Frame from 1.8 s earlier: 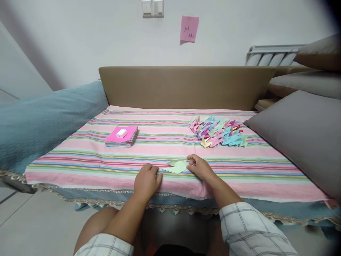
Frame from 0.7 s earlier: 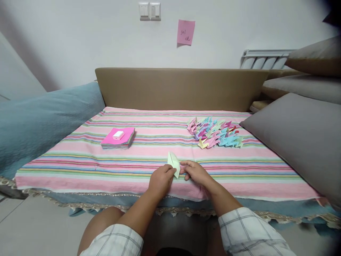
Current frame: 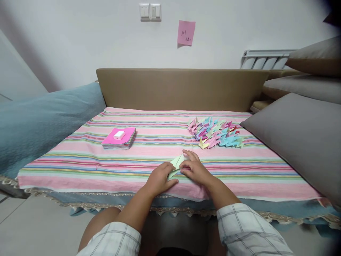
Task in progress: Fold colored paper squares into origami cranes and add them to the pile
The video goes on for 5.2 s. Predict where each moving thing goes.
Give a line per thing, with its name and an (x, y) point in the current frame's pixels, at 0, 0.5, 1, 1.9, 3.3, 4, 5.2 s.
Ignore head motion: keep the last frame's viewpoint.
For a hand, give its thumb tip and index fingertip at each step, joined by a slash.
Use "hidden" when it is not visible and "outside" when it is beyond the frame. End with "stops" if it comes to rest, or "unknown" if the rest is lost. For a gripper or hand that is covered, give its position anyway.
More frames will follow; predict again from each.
light green origami paper: (177, 164) (176, 166) (175, 165) (174, 166) (173, 167) stops
left hand: (175, 180)/(177, 170) (169, 169)/(173, 169) (172, 170)/(172, 167) (173, 169)/(170, 175) (169, 169)/(167, 173) (169, 172)/(167, 174) (169, 186)/(174, 173)
right hand: (182, 171)/(180, 169) (177, 171)/(177, 170) (177, 171)/(177, 169) (178, 166)/(176, 166) stops

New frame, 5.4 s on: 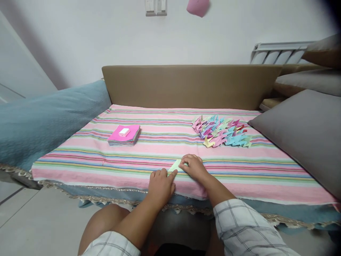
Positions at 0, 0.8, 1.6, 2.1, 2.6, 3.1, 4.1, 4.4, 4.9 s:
left hand: (173, 184)/(177, 171) (176, 182)/(179, 174) (180, 186)/(184, 171) (181, 186)/(184, 171) (182, 186)/(185, 170) (181, 184)/(185, 170) (179, 184)/(185, 170) (182, 185)/(185, 171) (178, 185)/(180, 171)
right hand: (180, 165)/(181, 166) (180, 166)/(180, 166) (188, 162)/(189, 165) (188, 164)/(190, 164) (189, 162)/(191, 152) (189, 164)/(192, 151) (189, 164)/(192, 150) (194, 168)/(186, 161) (189, 174)/(181, 170)

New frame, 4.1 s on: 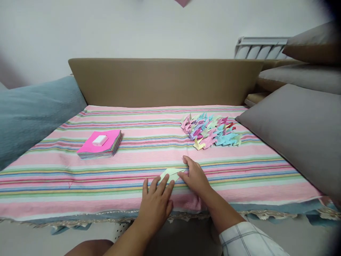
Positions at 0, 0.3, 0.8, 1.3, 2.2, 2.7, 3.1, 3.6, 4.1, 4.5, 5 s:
left hand: (170, 198)/(175, 182) (173, 200)/(176, 182) (169, 200)/(170, 183) (175, 199)/(175, 183) (175, 198)/(175, 183) (173, 198)/(174, 183) (174, 199)/(174, 184) (169, 186)/(171, 184) (168, 183)/(168, 183) (167, 181)/(165, 184) (166, 180)/(164, 184)
right hand: (180, 173)/(182, 156) (185, 178)/(176, 170) (180, 184)/(171, 181) (181, 186)/(173, 183) (187, 176)/(183, 172) (176, 178)/(169, 171) (187, 173)/(180, 169) (177, 181)/(174, 178) (176, 182)/(174, 181) (176, 179)/(176, 182) (173, 179)/(177, 182)

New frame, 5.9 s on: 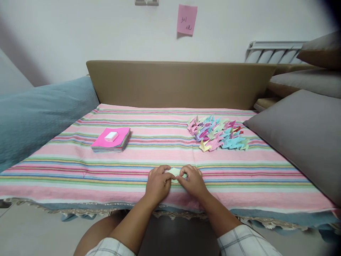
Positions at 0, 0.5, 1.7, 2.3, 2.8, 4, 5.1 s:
left hand: (169, 178)/(175, 179) (169, 179)/(176, 178) (177, 197)/(182, 189) (176, 198)/(182, 190) (180, 199)/(182, 182) (169, 182)/(173, 181) (172, 178)/(170, 182)
right hand: (178, 177)/(181, 177) (181, 176)/(180, 177) (181, 176)/(180, 177) (183, 173)/(180, 172) (186, 171)/(181, 169) (181, 181)/(177, 178) (178, 177)/(178, 179)

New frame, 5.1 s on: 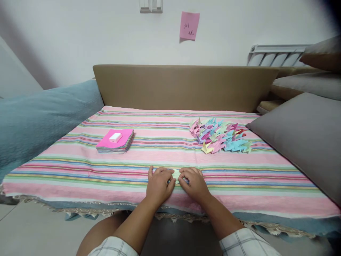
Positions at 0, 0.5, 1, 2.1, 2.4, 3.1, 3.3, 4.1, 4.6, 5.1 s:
left hand: (174, 179)/(173, 182) (172, 179)/(173, 178) (173, 181)/(178, 181) (175, 182)/(177, 182) (175, 184)/(177, 182) (175, 180)/(177, 181) (174, 179)/(175, 180) (174, 179)/(174, 183) (173, 179)/(173, 174) (174, 179)/(175, 177)
right hand: (180, 178)/(180, 180) (180, 177)/(180, 177) (180, 178)/(179, 178) (182, 177)/(178, 177) (182, 178)/(178, 177) (180, 184)/(177, 178) (178, 184)/(177, 179) (176, 173)/(174, 172) (178, 176)/(175, 177) (178, 178)/(177, 179)

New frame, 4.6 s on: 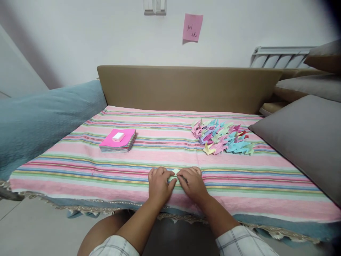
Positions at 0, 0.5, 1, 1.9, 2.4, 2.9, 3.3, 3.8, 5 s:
left hand: (174, 179)/(174, 174) (175, 179)/(176, 177) (174, 180)/(175, 182) (173, 186)/(179, 182) (173, 178)/(175, 179) (180, 177)/(180, 172) (178, 173)/(177, 173) (174, 179)/(175, 164) (176, 183)/(173, 184)
right hand: (179, 176)/(177, 177) (180, 178)/(179, 179) (182, 181)/(179, 179) (184, 185)/(179, 180) (179, 184)/(178, 178) (182, 174)/(180, 175) (178, 180)/(177, 175) (183, 174)/(183, 172) (180, 182)/(180, 184)

